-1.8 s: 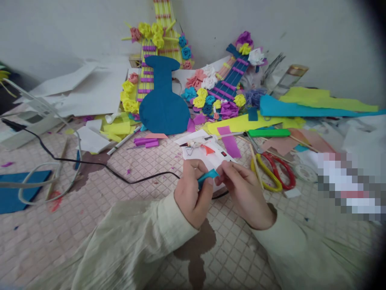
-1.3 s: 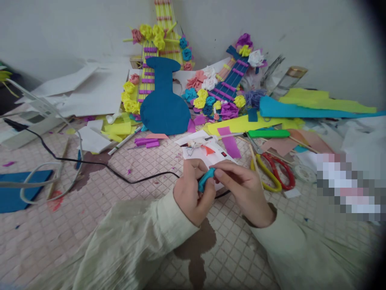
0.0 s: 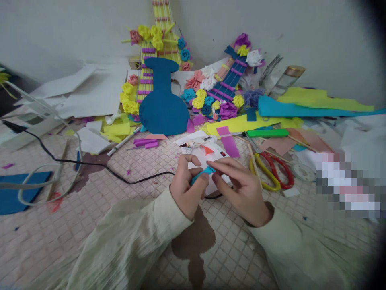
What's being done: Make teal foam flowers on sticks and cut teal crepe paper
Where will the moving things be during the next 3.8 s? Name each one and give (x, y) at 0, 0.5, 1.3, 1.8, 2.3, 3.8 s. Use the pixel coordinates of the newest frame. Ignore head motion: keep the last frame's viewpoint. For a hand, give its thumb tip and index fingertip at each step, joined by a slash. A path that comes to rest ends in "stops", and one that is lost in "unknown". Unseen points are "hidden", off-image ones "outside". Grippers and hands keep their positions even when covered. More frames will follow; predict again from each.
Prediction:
small teal crepe paper roll: (203, 174) (200, 174) (199, 172) (208, 169) (206, 166) (164, 134)
white hot glue gun: (207, 147) (207, 147) (207, 147) (207, 147) (207, 147) (227, 120)
left hand: (207, 172)/(198, 167) (208, 173)/(197, 167) (206, 169)/(198, 162) (216, 173)/(203, 161) (212, 171)/(209, 162) (169, 139)/(167, 122)
right hand: (216, 177)/(207, 165) (216, 180)/(199, 166) (226, 161)/(222, 174) (217, 167)/(212, 164) (219, 165)/(215, 167) (234, 133)/(233, 133)

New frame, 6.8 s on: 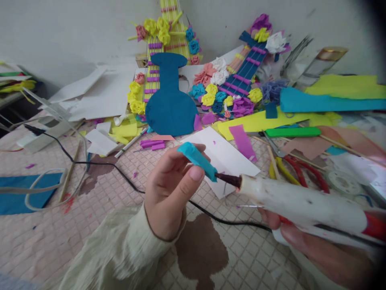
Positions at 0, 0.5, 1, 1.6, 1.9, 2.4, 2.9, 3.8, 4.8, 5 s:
small teal crepe paper roll: (198, 161) (199, 164) (183, 150) (203, 165) (218, 173) (227, 176) (224, 173) (219, 172) (221, 176) (221, 176)
white hot glue gun: (308, 206) (300, 203) (256, 171) (226, 149) stops
thin wooden stick: (273, 164) (273, 164) (273, 164) (273, 164) (273, 164) (273, 164) (284, 175) (237, 178) (241, 182) (240, 182)
left hand: (202, 168)/(202, 151) (205, 174)/(205, 155) (188, 157)/(178, 137) (208, 174)/(196, 160) (221, 183)/(210, 175) (231, 187)/(221, 179) (227, 179)/(221, 169) (225, 180)/(223, 170) (227, 180)/(229, 176) (226, 181)/(228, 177)

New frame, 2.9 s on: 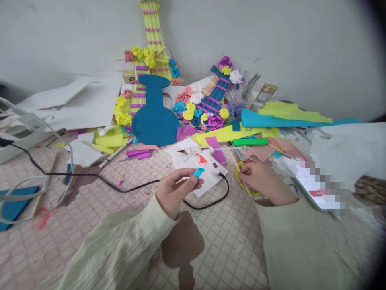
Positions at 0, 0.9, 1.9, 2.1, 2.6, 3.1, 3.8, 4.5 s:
thin wooden stick: (241, 173) (206, 174) (207, 176) (207, 177) (207, 177) (206, 176) (208, 176) (205, 177)
left hand: (199, 177)/(196, 171) (199, 179)/(198, 172) (200, 179)/(203, 176) (200, 179)/(202, 177) (199, 180)/(202, 178) (198, 180)/(200, 178) (197, 178)/(199, 173) (196, 177)/(198, 173)
right hand: (240, 172)/(245, 178) (213, 180)/(205, 179) (212, 184)/(203, 175) (213, 185)/(203, 177) (214, 186)/(203, 176) (214, 186)/(204, 177) (216, 184)/(207, 174) (213, 187)/(203, 177)

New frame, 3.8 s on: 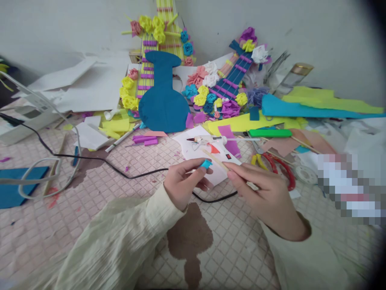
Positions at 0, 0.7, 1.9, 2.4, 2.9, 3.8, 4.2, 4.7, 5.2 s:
small teal crepe paper roll: (206, 164) (206, 164) (204, 167) (205, 166) (203, 163) (204, 169) (206, 176) (207, 176) (214, 180)
thin wooden stick: (223, 168) (219, 168) (214, 171) (215, 171) (241, 159) (254, 162) (267, 165) stops
left hand: (209, 168)/(211, 164) (208, 168)/(210, 163) (206, 170)/(210, 170) (209, 174)/(215, 172) (207, 170)/(212, 162) (208, 168)/(212, 172) (214, 173)/(211, 167) (216, 178)/(214, 167) (223, 184)/(220, 181)
right hand: (231, 177)/(221, 165) (227, 180)/(217, 168) (226, 183)/(213, 177) (227, 182)/(217, 181) (248, 171)/(241, 160) (257, 157)/(254, 148) (228, 193)/(213, 173) (224, 189)/(212, 170) (232, 184)/(225, 173)

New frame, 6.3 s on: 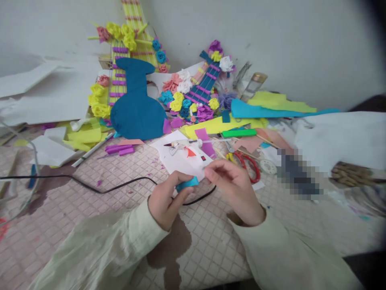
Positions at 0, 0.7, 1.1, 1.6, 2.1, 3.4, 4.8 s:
small teal crepe paper roll: (188, 184) (185, 182) (179, 176) (180, 178) (181, 182) (181, 178) (177, 178)
left hand: (191, 189)/(192, 184) (191, 186)/(189, 182) (185, 180)/(185, 175) (186, 183)/(186, 174) (187, 183)/(188, 179) (182, 184)/(188, 174) (183, 181)/(180, 171)
right hand: (209, 170)/(208, 171) (335, 149)/(317, 152) (209, 157)/(206, 160) (190, 171)/(188, 168) (190, 172)/(188, 172) (194, 173)/(193, 169) (202, 166)/(196, 166)

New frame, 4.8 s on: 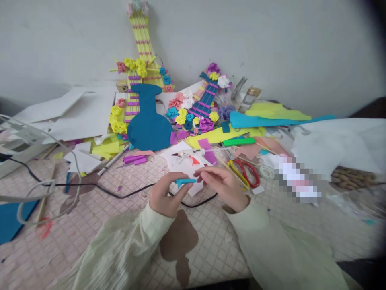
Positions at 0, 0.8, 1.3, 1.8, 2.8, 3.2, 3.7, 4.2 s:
small teal crepe paper roll: (185, 182) (183, 178) (177, 173) (176, 174) (186, 182) (194, 185) (189, 181) (178, 171)
scissors with yellow and red handles: (241, 168) (236, 167) (282, 151) (261, 154) (210, 162) (212, 166) (206, 170) (210, 172)
left hand: (190, 185)/(187, 176) (189, 183)/(188, 175) (184, 177)/(180, 169) (183, 176)/(179, 171) (186, 186)/(188, 181) (191, 185)/(189, 177) (186, 180)/(185, 168) (175, 171)/(174, 160)
right hand: (205, 172)/(200, 172) (237, 167)/(240, 164) (270, 157)/(286, 160) unknown

